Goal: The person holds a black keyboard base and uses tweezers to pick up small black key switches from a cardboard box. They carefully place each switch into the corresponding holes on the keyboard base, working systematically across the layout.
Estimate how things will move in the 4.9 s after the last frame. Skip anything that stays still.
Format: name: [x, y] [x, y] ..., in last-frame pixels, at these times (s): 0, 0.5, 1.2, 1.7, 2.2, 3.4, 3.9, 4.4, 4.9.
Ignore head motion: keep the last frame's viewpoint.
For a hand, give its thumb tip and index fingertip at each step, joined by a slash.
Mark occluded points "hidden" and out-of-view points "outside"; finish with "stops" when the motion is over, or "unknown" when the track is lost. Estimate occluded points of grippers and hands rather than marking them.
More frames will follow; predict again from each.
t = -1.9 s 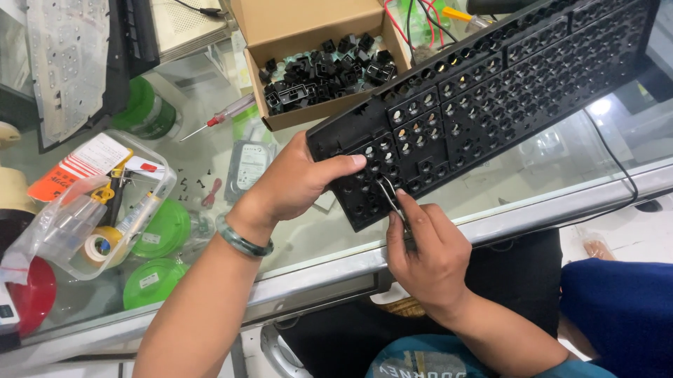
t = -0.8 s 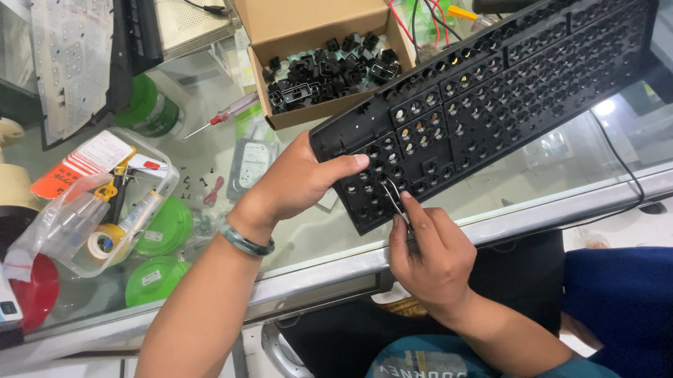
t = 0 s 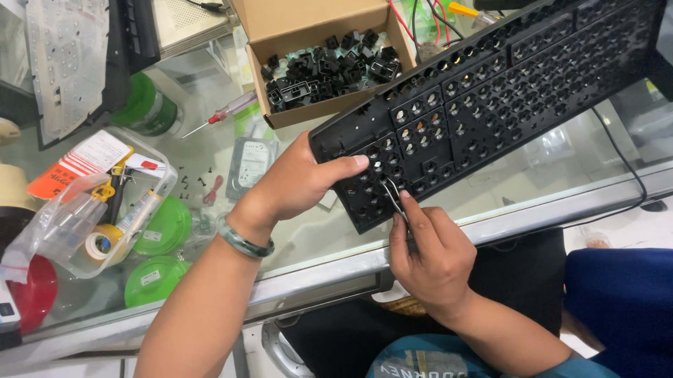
black keyboard base: [494, 102] [495, 101] [486, 106] [482, 105] [483, 107] [484, 112] stops
metal tweezers: [401, 208] [400, 208] [400, 211] [397, 211] [404, 214] [406, 212] [418, 208] stops
small black key switch: hidden hidden hidden hidden hidden [316, 114] [269, 83] [274, 117] [277, 100]
left hand: [366, 160]/[369, 151] [366, 161]/[369, 154] [362, 157]/[371, 157] [359, 158]/[372, 156] [354, 156]/[363, 160] [312, 128]/[315, 85] [281, 89]/[284, 63] [280, 125]/[287, 114] [288, 96]/[287, 87]
right hand: [403, 214]/[404, 193] [404, 214]/[403, 193] [404, 216]/[402, 197] [400, 218]/[394, 200] [409, 223]/[401, 203] [410, 220]/[413, 203] [418, 218]/[422, 200] stops

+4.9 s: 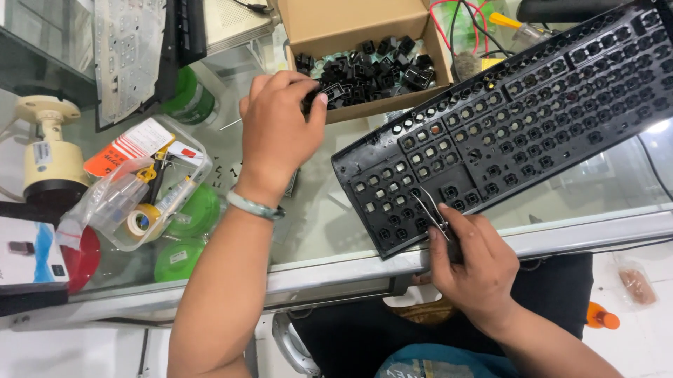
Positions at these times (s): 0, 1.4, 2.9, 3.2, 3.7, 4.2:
metal tweezers: [435, 216] [433, 215] [428, 216] [437, 216] [475, 187] [473, 199]
small black key switch: [311, 101] [313, 82] [336, 86] hidden hidden hidden
left hand: [322, 97]/[322, 88] [331, 79]/[333, 58] [346, 89]/[350, 79] [337, 75]/[341, 63] [371, 132]/[369, 130] [377, 148]/[383, 120]
right hand: [437, 227]/[442, 209] [433, 226]/[440, 207] [429, 226]/[436, 209] [438, 227]/[446, 209] [482, 197]/[488, 181] [469, 205]/[476, 192]

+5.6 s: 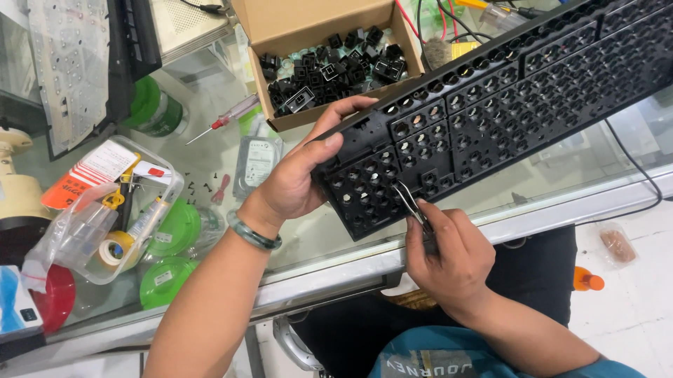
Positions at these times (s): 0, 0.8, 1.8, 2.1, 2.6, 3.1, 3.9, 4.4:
black keyboard base: [510, 105] [505, 109] [502, 115] [493, 114] [493, 114] [501, 108] [508, 108] [498, 103]
metal tweezers: [415, 210] [413, 211] [418, 214] [419, 216] [450, 219] [517, 163] [511, 157] [515, 161]
left hand: [343, 138]/[373, 105] [342, 136]/[370, 107] [338, 140]/[311, 180] [278, 109]/[298, 89] [296, 91]/[310, 60] [357, 138]/[355, 109] [361, 138]/[360, 117] [343, 138]/[342, 126]
right hand: [414, 217]/[419, 203] [413, 216]/[418, 204] [416, 217]/[421, 208] [418, 221]/[422, 211] [455, 227]/[452, 213] [517, 166]/[522, 159] [512, 162]/[519, 153] [518, 166]/[528, 158]

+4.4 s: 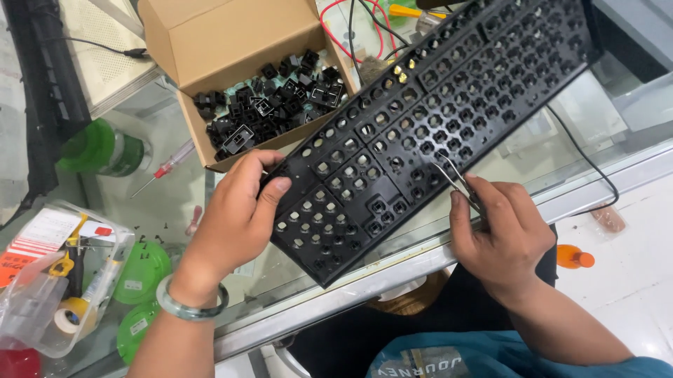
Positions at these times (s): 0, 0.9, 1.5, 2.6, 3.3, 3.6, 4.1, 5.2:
black keyboard base: [433, 126] [404, 141] stops
metal tweezers: [460, 183] [442, 177] [426, 181] [460, 173] [442, 161] [440, 161] stops
left hand: [281, 180]/[283, 163] [275, 219]/[278, 200] [291, 198]/[281, 214] [292, 199]/[270, 216] stops
right hand: [463, 188]/[471, 179] [444, 187]/[446, 172] [431, 189]/[429, 173] [460, 178]/[457, 163] [454, 168]/[449, 154] [451, 169]/[446, 153] stops

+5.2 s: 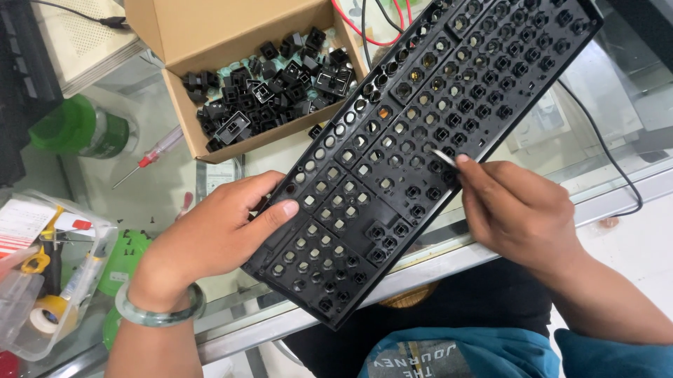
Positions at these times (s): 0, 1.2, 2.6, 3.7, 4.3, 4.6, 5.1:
black keyboard base: [420, 143] [419, 143] [403, 165] stops
metal tweezers: [454, 165] [474, 155] [457, 194] [450, 194] [448, 195] [447, 195] [456, 201]
left hand: [295, 200]/[271, 217] [294, 201]/[275, 217] [261, 234]/[268, 211] [261, 235]/[267, 227] [260, 235]/[263, 231] [259, 234]/[262, 228] [256, 228]/[259, 225]
right hand: [469, 177]/[464, 158] [484, 160]/[481, 150] [469, 201]/[467, 187] [460, 202]/[459, 189] [455, 204]/[457, 191] [455, 204]/[457, 191] [466, 206]/[463, 193]

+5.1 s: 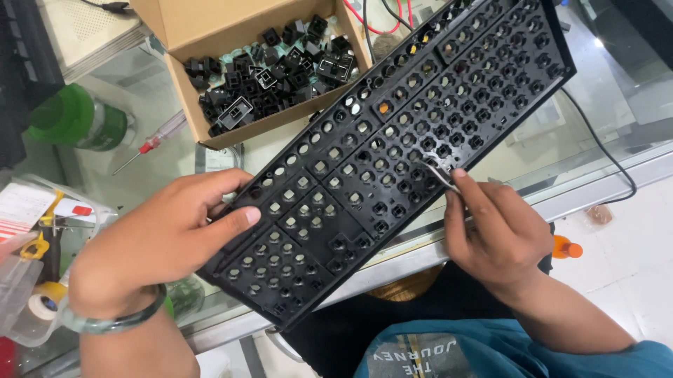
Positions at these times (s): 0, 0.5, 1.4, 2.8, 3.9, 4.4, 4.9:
black keyboard base: [395, 152] [397, 153] [399, 158] [373, 176] [374, 178] [373, 178] [335, 132]
metal tweezers: [449, 182] [453, 170] [448, 168] [446, 181] [443, 183] [457, 185] hidden
left hand: [254, 211]/[257, 210] [254, 212]/[259, 215] [258, 216]/[266, 212] [232, 238]/[236, 224] [233, 238]/[238, 224] [232, 236]/[239, 208] [155, 195]/[186, 157]
right hand: [458, 187]/[456, 174] [460, 179]/[463, 164] [458, 179]/[455, 165] [455, 187]/[453, 173] [452, 190]/[450, 178] [469, 193]/[468, 179] [655, 131]/[621, 153]

